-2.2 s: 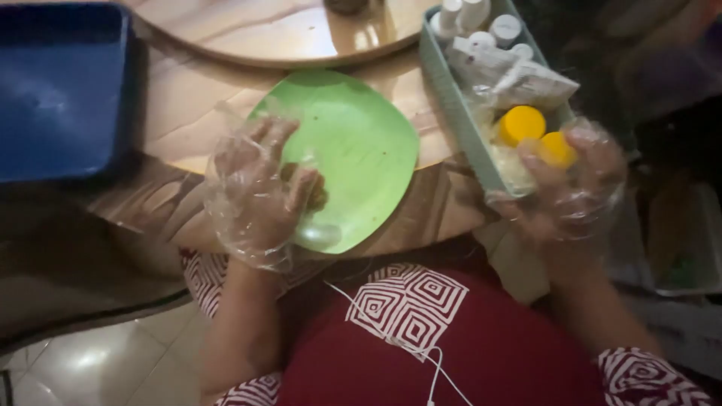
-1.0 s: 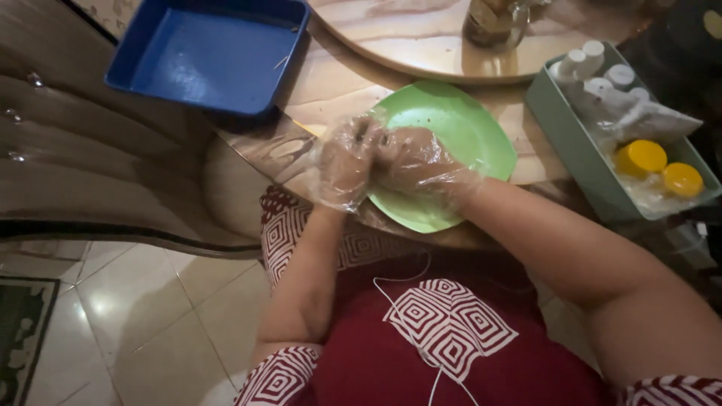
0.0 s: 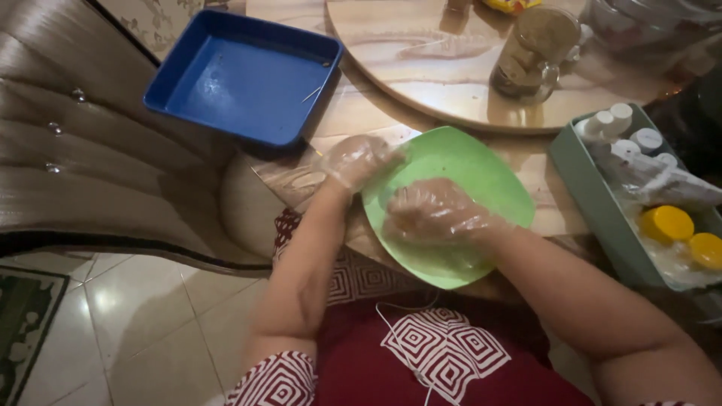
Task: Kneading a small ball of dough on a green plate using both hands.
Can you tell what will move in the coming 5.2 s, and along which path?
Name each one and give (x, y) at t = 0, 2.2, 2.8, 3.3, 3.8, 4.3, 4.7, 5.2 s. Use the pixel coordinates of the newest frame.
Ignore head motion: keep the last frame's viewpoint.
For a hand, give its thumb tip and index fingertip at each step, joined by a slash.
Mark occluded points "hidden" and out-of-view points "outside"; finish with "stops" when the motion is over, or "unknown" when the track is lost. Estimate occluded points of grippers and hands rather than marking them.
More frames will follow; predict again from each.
green plate: (448, 208) (428, 190) stops
left hand: (395, 161)/(386, 164) (359, 164)/(344, 169) (267, 218)/(259, 207) (323, 220)/(312, 222) (287, 200)/(285, 195) (225, 205)/(216, 203) (341, 223)/(323, 175) (381, 175)/(378, 163)
right hand: (392, 229)/(403, 222) (401, 183)/(420, 180) (391, 177)/(405, 184) (399, 180)/(420, 185) (398, 185)/(411, 168) (398, 188)/(414, 184) (422, 152)/(421, 161) (426, 147)/(418, 156)

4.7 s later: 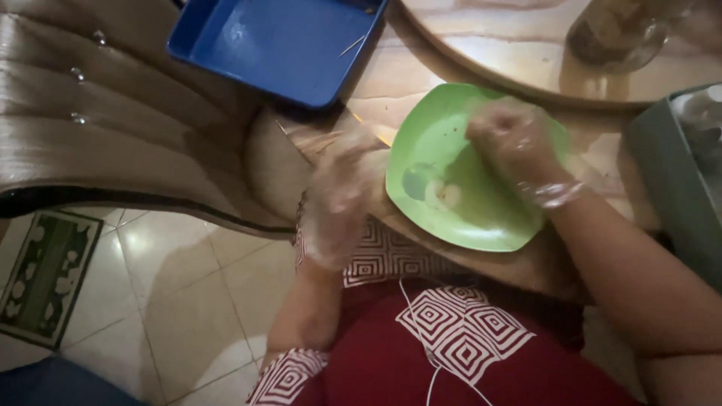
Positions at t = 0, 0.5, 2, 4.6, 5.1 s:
brown dough ball: hidden (486, 153) (503, 150) (467, 160) (472, 160)
left hand: (375, 202)/(358, 146) (421, 149)/(418, 134) (507, 130)/(511, 126) (437, 124)/(426, 95) (440, 124)/(427, 102)
right hand: (470, 124)/(467, 134) (475, 118)/(463, 128) (521, 79)/(511, 66) (493, 169)/(496, 136) (445, 145)/(465, 158)

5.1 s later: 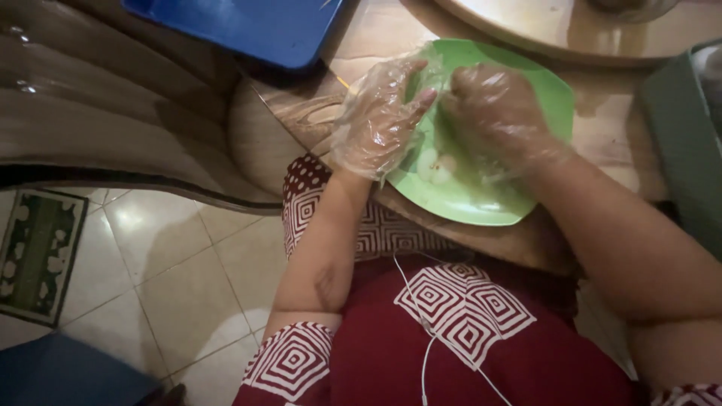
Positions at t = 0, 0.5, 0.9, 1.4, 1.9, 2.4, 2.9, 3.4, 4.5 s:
brown dough ball: (472, 132) (475, 132) (469, 133) (476, 126) (484, 117) (475, 125) (479, 121) (483, 117) hidden
left hand: (437, 91)/(423, 65) (415, 110)/(432, 76) (428, 87)/(434, 74) (429, 105)/(426, 65) (420, 124)/(432, 80) (423, 112)/(432, 67) (433, 101)/(424, 66) (437, 102)/(422, 60) (425, 103)/(416, 62)
right hand: (443, 115)/(463, 128) (471, 99)/(441, 92) (468, 92)/(453, 60) (444, 113)/(449, 131) (460, 83)/(449, 88) (470, 117)/(447, 78) (448, 101)/(466, 128) (476, 74)/(458, 90) (442, 101)/(449, 122)

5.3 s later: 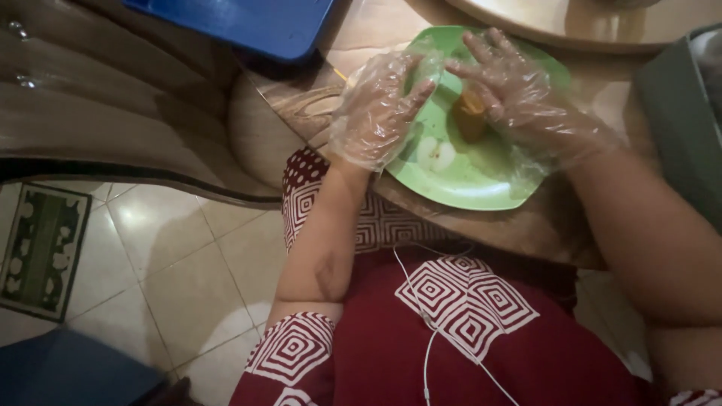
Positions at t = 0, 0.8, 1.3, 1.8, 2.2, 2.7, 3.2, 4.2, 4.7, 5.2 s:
brown dough ball: (470, 114) (475, 116) (477, 118) (456, 129) (455, 121) (471, 106) (447, 118) (460, 116) (466, 115) (468, 110)
left hand: (414, 112)/(433, 72) (422, 98)/(417, 57) (411, 112)/(434, 71) (423, 95)/(419, 59) (427, 104)/(417, 57) (418, 115)/(426, 59) (413, 113)/(422, 61) (414, 85)/(410, 54) (411, 114)/(429, 74) (427, 83)/(409, 46)
right hand: (479, 92)/(444, 63) (444, 81)/(446, 97) (479, 82)/(459, 68) (442, 104)/(435, 74) (420, 121)/(450, 137) (463, 68)/(450, 69) (439, 106)/(431, 74) (432, 99)/(446, 123) (461, 85)/(439, 78) (476, 40)/(469, 65)

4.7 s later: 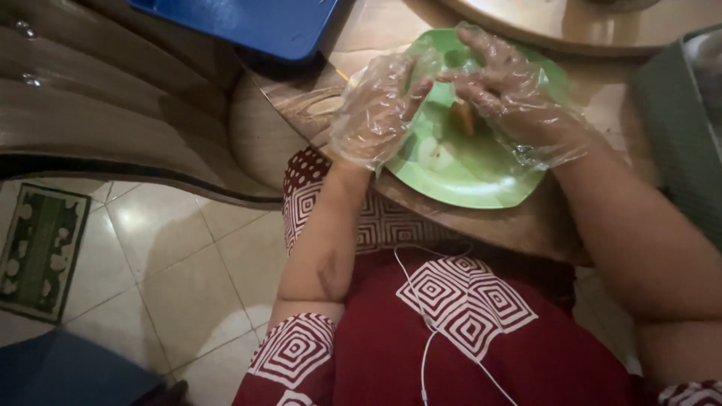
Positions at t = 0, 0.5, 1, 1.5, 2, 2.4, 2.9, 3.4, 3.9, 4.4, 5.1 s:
brown dough ball: (465, 116) (467, 111) (467, 111) (467, 112) (471, 108) (488, 106) (472, 109) (469, 138) hidden hidden (463, 118)
left hand: (410, 117)/(428, 77) (427, 86)/(409, 50) (411, 113)/(419, 59) (399, 113)/(427, 65) (453, 78)/(429, 29) (502, 108)/(495, 98) (493, 78)/(486, 87) (489, 121)/(484, 53) (385, 90)/(370, 60) (408, 61)/(399, 50) (426, 73)/(416, 77)
right hand: (459, 87)/(439, 80) (475, 43)/(467, 68) (432, 76)/(436, 76) (460, 83)/(435, 67) (527, 67)/outside (552, 13)/outside (531, 23)/outside (519, 18)/(508, 6) (406, 149)/(421, 129) (429, 99)/(448, 114) (447, 107)/(426, 77)

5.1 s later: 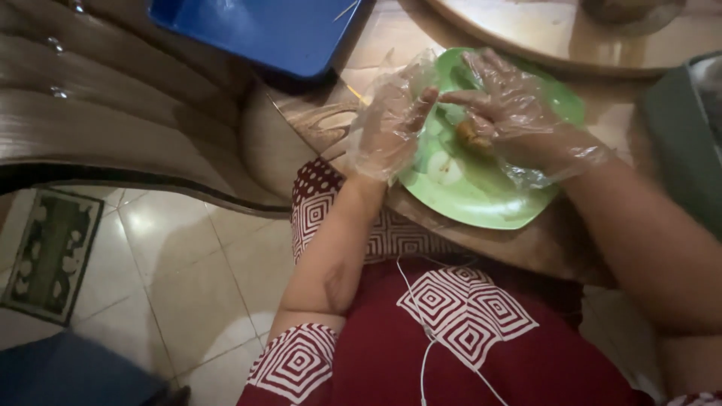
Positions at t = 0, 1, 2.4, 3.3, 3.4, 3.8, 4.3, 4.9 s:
brown dough ball: (474, 135) hidden hidden (459, 111) hidden hidden hidden (462, 102)
green plate: (490, 138) (466, 138) stops
left hand: (438, 92)/(428, 94) (540, 131)/(530, 109) outside outside outside stops
right hand: (459, 124)/(438, 95) (566, 25)/(539, 15) (434, 82)/(438, 101) (436, 88)/(421, 79) (420, 111)/(428, 99) (430, 75)/(430, 112) (431, 86)/(429, 68) (452, 84)/(432, 37)

